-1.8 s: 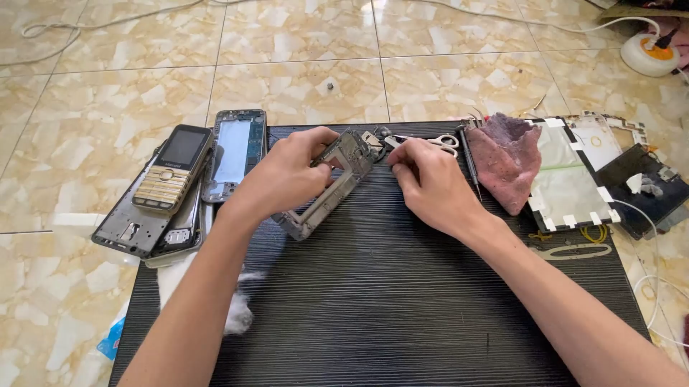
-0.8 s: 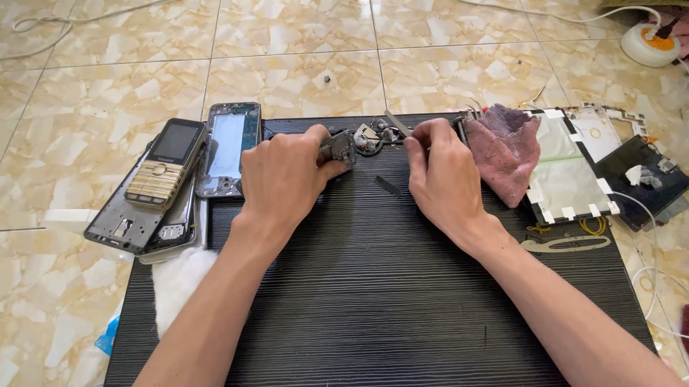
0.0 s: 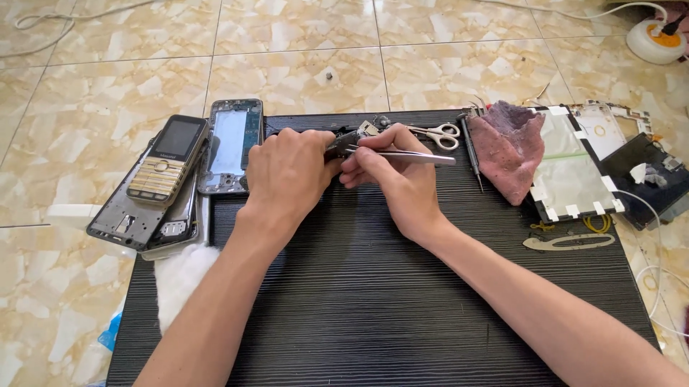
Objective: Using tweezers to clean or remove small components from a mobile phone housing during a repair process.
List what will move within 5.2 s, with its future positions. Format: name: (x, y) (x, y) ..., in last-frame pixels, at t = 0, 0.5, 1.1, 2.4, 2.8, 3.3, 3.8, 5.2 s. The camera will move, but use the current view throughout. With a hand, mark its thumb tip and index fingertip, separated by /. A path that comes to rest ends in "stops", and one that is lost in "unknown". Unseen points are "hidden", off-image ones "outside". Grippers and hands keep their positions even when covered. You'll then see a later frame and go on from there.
silver tweezers: (402, 155) (391, 168) (381, 175) (387, 163) (389, 163) (388, 163) (392, 162) (394, 162)
right hand: (361, 150)/(362, 144) (353, 152)/(365, 153) (344, 156)/(354, 161) (349, 149)/(365, 157) stops

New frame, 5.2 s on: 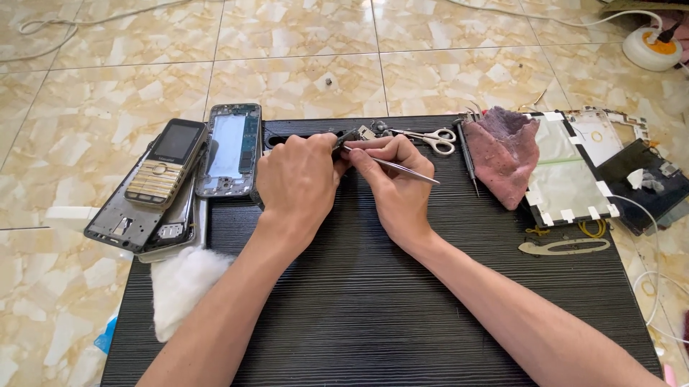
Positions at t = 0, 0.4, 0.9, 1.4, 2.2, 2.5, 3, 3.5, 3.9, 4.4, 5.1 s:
silver tweezers: (393, 166) (397, 165) (394, 164) (392, 165) (396, 165) (392, 167) (390, 169) (394, 167) (397, 165) (400, 158) (401, 151)
right hand: (351, 149)/(366, 161) (357, 147)/(369, 160) (353, 146)/(366, 160) (352, 148)/(365, 159) (356, 148)/(369, 159) (353, 150)/(367, 162) (354, 150)/(367, 163) (353, 149)/(366, 161) (358, 147)/(369, 159) (366, 153)/(374, 148) (359, 156)/(376, 150)

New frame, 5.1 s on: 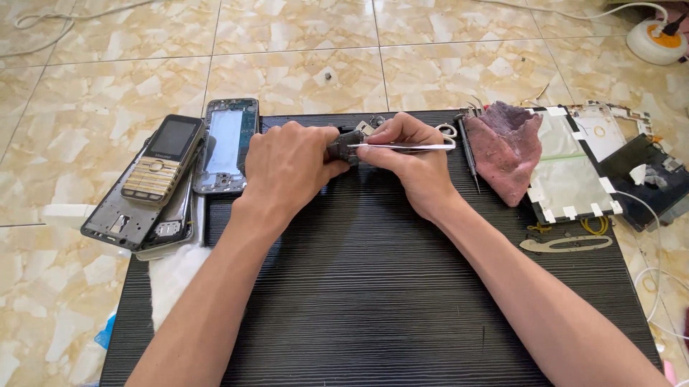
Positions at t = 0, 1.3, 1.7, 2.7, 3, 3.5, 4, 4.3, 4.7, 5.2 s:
left hand: (335, 166)/(322, 163) (334, 174)/(327, 161) (335, 173)/(330, 157) (335, 172)/(330, 154) (335, 173)/(329, 156) stops

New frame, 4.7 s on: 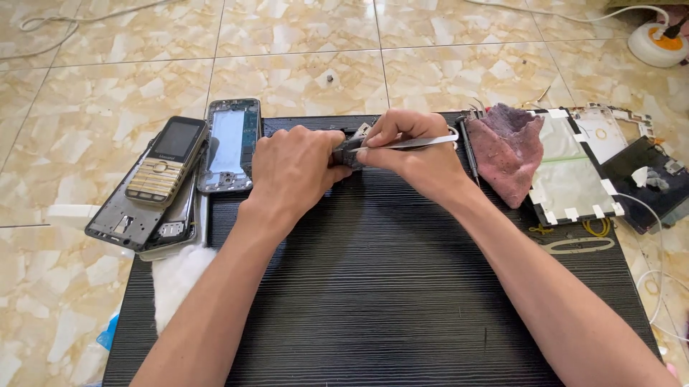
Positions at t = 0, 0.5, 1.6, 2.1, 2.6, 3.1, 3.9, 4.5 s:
left hand: (336, 173)/(335, 155) (336, 175)/(334, 160) (337, 174)/(330, 163) (338, 174)/(330, 166) (338, 174)/(330, 165) (338, 175)/(330, 166) (339, 174)/(331, 166) (357, 172)/(335, 164)

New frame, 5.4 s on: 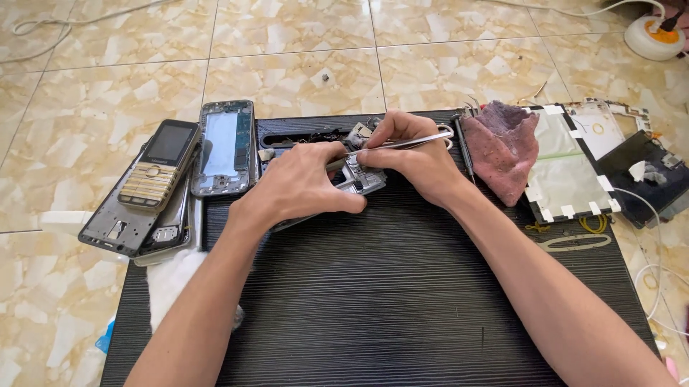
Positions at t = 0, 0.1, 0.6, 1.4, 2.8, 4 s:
left hand: (365, 206)/(344, 175) (365, 207)/(346, 177) (351, 206)/(349, 175) (350, 209)/(339, 191) (347, 208)/(348, 180) (339, 197)/(342, 171)

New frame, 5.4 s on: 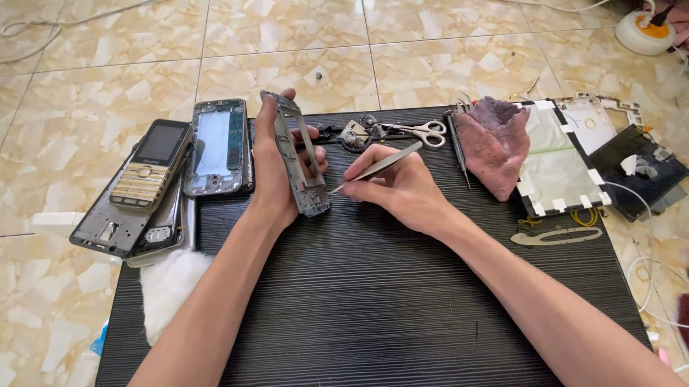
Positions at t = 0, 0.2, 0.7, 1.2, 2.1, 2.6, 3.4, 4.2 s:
gray phone housing frame: (296, 156) (308, 153) (313, 151) stops
silver tweezers: (378, 167) (375, 169) (374, 179) (368, 180) (367, 188) stops
left hand: (262, 94)/(287, 89) (297, 94)/(319, 92) (315, 100)/(331, 91) (321, 105)/(333, 94) (324, 107)/(334, 96) (327, 107)/(336, 100) stops
right hand: (347, 192)/(349, 176) (345, 192)/(345, 181) (337, 193)/(343, 183) (334, 193)/(339, 186) (334, 200)/(340, 198) stops

